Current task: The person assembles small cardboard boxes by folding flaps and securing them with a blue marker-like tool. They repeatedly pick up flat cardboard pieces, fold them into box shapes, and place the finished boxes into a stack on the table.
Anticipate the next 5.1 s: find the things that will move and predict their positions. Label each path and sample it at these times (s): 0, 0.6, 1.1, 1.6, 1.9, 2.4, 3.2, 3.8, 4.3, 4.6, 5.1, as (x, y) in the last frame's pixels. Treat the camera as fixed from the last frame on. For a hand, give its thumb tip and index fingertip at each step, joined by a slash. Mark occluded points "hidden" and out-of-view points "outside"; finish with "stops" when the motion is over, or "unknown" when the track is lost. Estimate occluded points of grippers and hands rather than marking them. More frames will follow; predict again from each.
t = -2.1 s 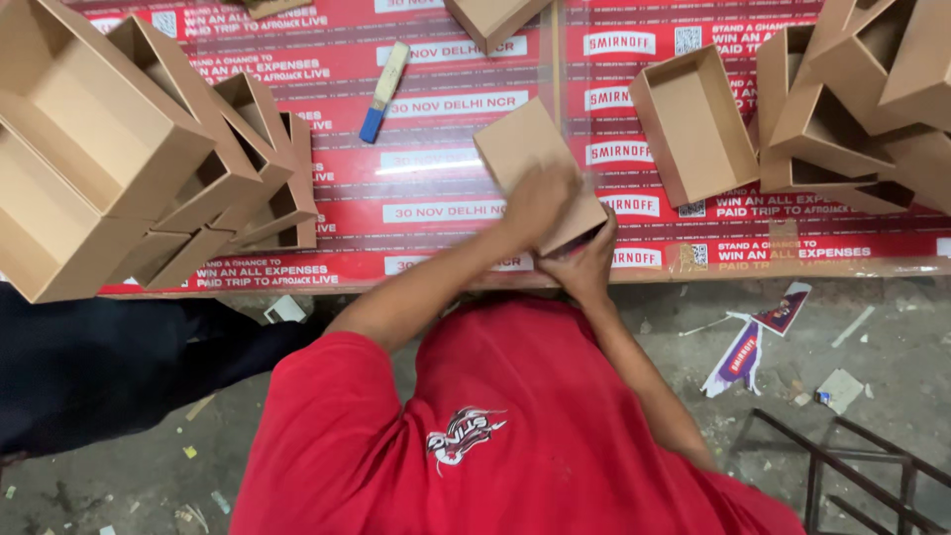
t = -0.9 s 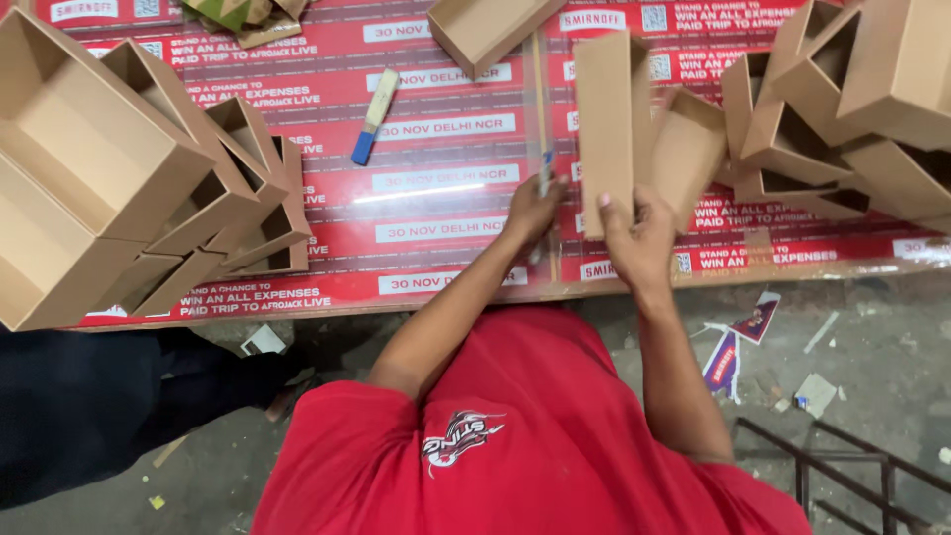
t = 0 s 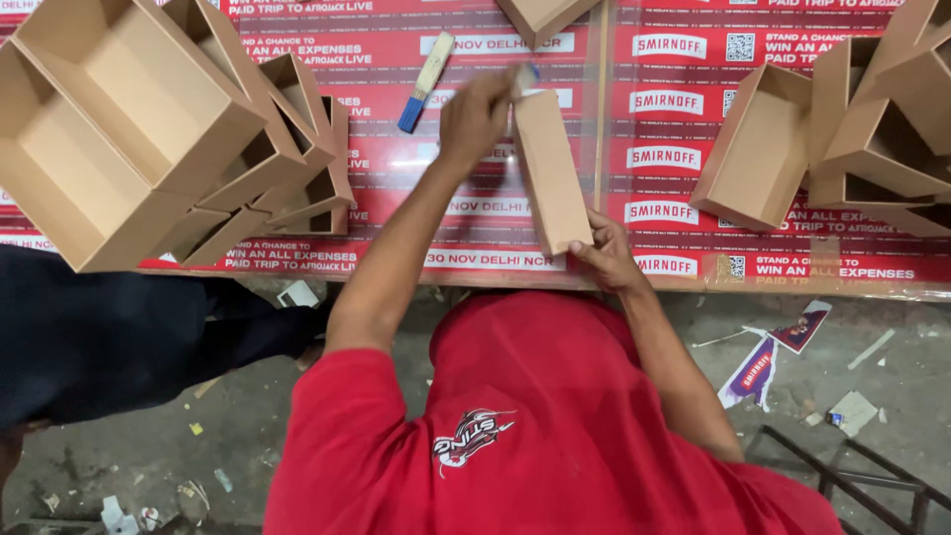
blue-tipped flat hand tool: (519, 80) (506, 143) (444, 186) (497, 91) (514, 168) (500, 147) (502, 126) (489, 74) (478, 77) (552, 208) (509, 36)
brown open cardboard box: (551, 171) (531, 228) (519, 180) (529, 171) (524, 178) (527, 178) (530, 161) (543, 175) (536, 179) (541, 158) (549, 164)
left hand: (506, 94)/(516, 73) (503, 166)/(510, 155) (444, 180)/(446, 167) (490, 104)/(491, 82) (501, 190)/(509, 172) (493, 153)/(487, 129) (497, 142)/(501, 114) (488, 101)/(490, 89) (472, 97)/(475, 100) (545, 218)/(558, 196) (497, 50)/(501, 39)
right hand: (570, 245)/(562, 210) (528, 224)/(527, 181) (509, 215)/(505, 194) (570, 222)/(566, 168) (561, 247)/(559, 223) (557, 249)/(549, 212) (556, 225)/(551, 195) (565, 213)/(560, 180) (560, 226)/(556, 195) (557, 237)/(552, 210) (555, 233)/(554, 204)

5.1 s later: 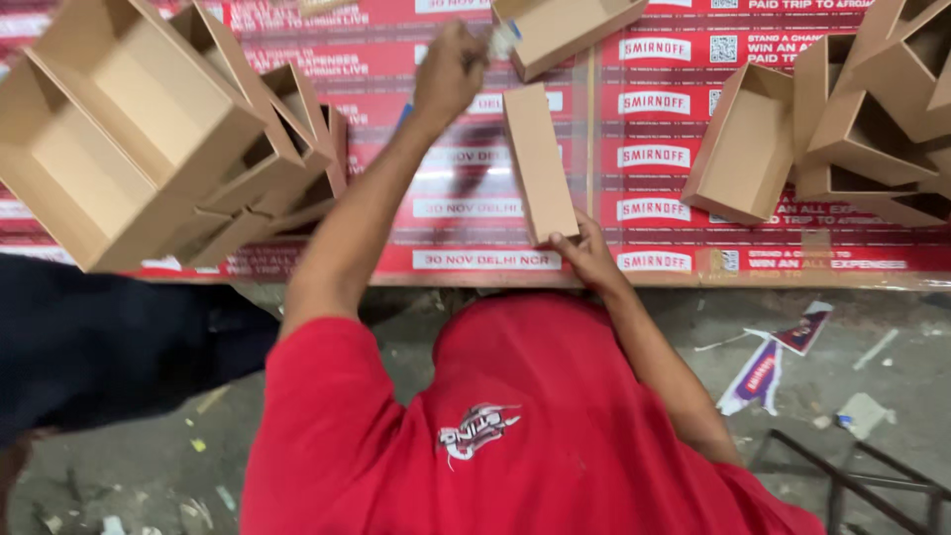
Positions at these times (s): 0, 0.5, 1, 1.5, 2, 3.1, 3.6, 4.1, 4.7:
blue-tipped flat hand tool: (498, 42) (539, 224) (497, 87) (554, 274) (515, 154) (554, 186) (569, 239) (560, 99) (494, 223)
brown open cardboard box: (541, 163) (541, 161) (538, 162) (537, 165) (547, 175) (565, 170) (553, 186) (560, 188) (644, 139)
left hand: (487, 55)/(490, 44) (514, 233)/(537, 212) (499, 89)/(506, 78) (528, 270)/(538, 258) (498, 172)/(510, 147) (532, 202)/(552, 175) (553, 241)/(577, 224) (550, 108)/(565, 95) (486, 232)/(494, 206)
right hand: (548, 230)/(547, 203) (550, 237)/(546, 211) (546, 235)/(547, 204) (548, 244)/(544, 206) (536, 227)/(534, 196) (563, 226)/(560, 208) (552, 269)/(559, 243) (557, 261)/(568, 224) (628, 219)/(614, 191)

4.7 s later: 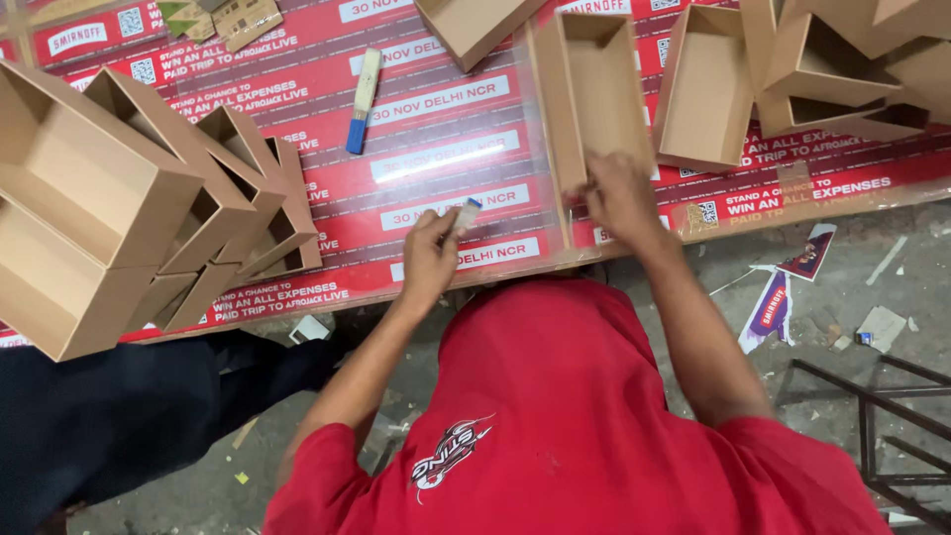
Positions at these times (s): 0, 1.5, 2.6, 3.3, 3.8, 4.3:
blue-tipped flat hand tool: (462, 220) (435, 207) (428, 206) (441, 220) (440, 212) (438, 197)
brown open cardboard box: (704, 89) outside outside outside stops
brown open cardboard box: (597, 104) (230, 99) outside (8, 268) stops
brown open cardboard box: hidden hidden outside outside outside (566, 23)
brown open cardboard box: (475, 22) (475, 22) (475, 22) (475, 22) (475, 22) outside
left hand: (456, 231)/(459, 204) (440, 209)/(431, 191) (434, 209)/(422, 192) (444, 226)/(436, 215) (444, 213)/(437, 207) (443, 205)/(437, 191)
right hand: (596, 189)/(577, 163) (363, 121)/(342, 107) (130, 223)/(24, 184) (632, 10)/outside (610, 19)/outside (581, 91)/(582, 71)

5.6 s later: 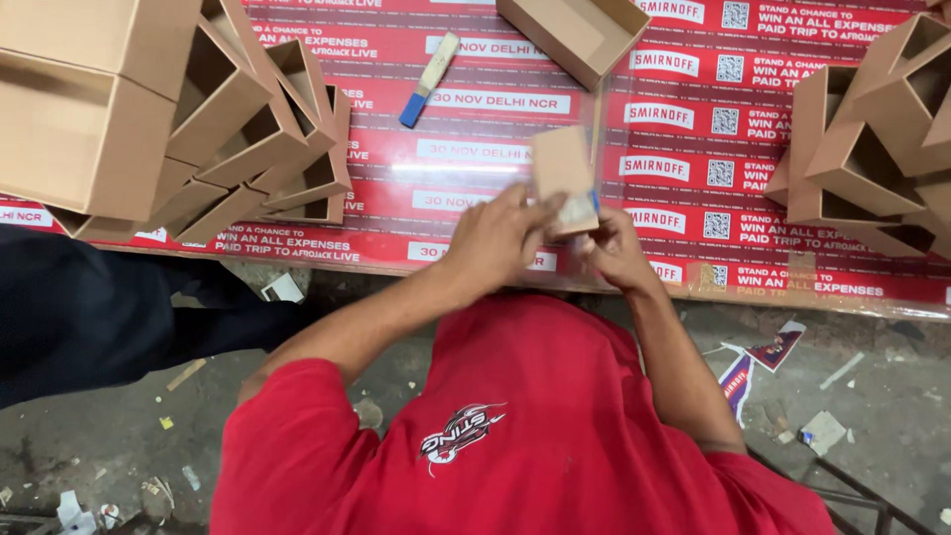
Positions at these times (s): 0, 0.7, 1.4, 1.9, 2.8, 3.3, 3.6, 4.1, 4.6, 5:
blue-tipped flat hand tool: (571, 210) (523, 107) (548, 93) (602, 202) (571, 203) (575, 117) (597, 208) (535, 127) (573, 95) (505, 206)
brown open cardboard box: (565, 178) (545, 185) (566, 169) (578, 164) (557, 175) (564, 162) (580, 177) (566, 187) (554, 172) (563, 161)
left hand: (535, 230)/(559, 196) (495, 130)/(520, 90) (526, 109)/(531, 92) (570, 203)/(593, 183) (551, 207)/(571, 187) (559, 126)/(575, 111) (566, 219)/(588, 200) (526, 133)/(524, 127) (588, 100)/(601, 87) (505, 207)/(519, 201)
right hand: (579, 242)/(564, 222) (561, 246)/(557, 219) (558, 247)/(560, 222) (586, 207)/(579, 203) (555, 246)/(556, 233) (568, 241)/(569, 217) (568, 235)/(571, 215) (648, 144)/(619, 136) (563, 156)/(618, 98) (577, 151)/(623, 107)

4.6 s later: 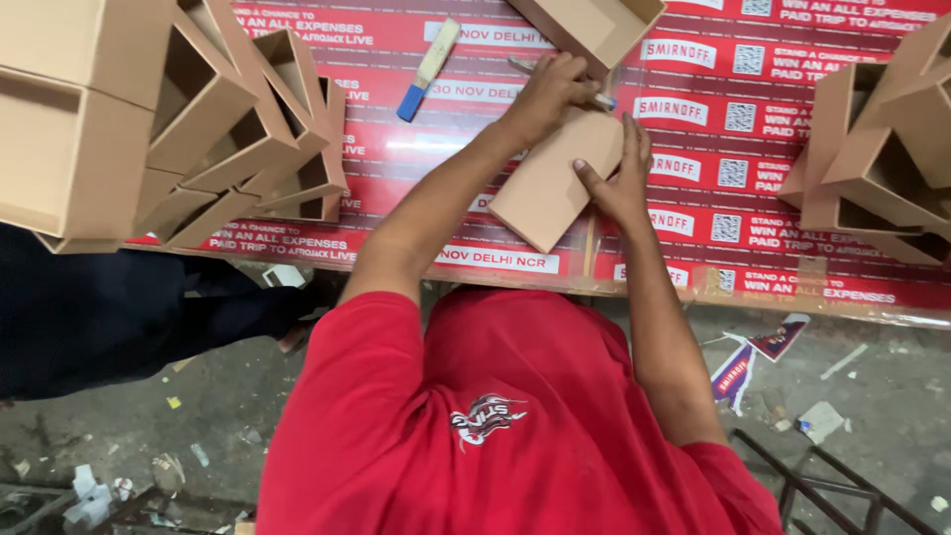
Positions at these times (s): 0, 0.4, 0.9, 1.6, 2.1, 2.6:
blue-tipped flat hand tool: (580, 92) (506, 208) (581, 93) (566, 88) (562, 168) (497, 117)
brown open cardboard box: (557, 178) (564, 167) (575, 177) (562, 178) (553, 169) (468, 166)
left hand: (595, 99)/(610, 85) (506, 209)/(521, 202) (571, 116)/(572, 102) (564, 93)/(575, 86) (577, 210)/(579, 200) (497, 137)/(507, 121)
right hand: (568, 157)/(627, 96) (582, 150)/(633, 104) (531, 261)/(575, 194) (534, 255)/(568, 202) (533, 247)/(589, 221) (488, 251)/(545, 185)

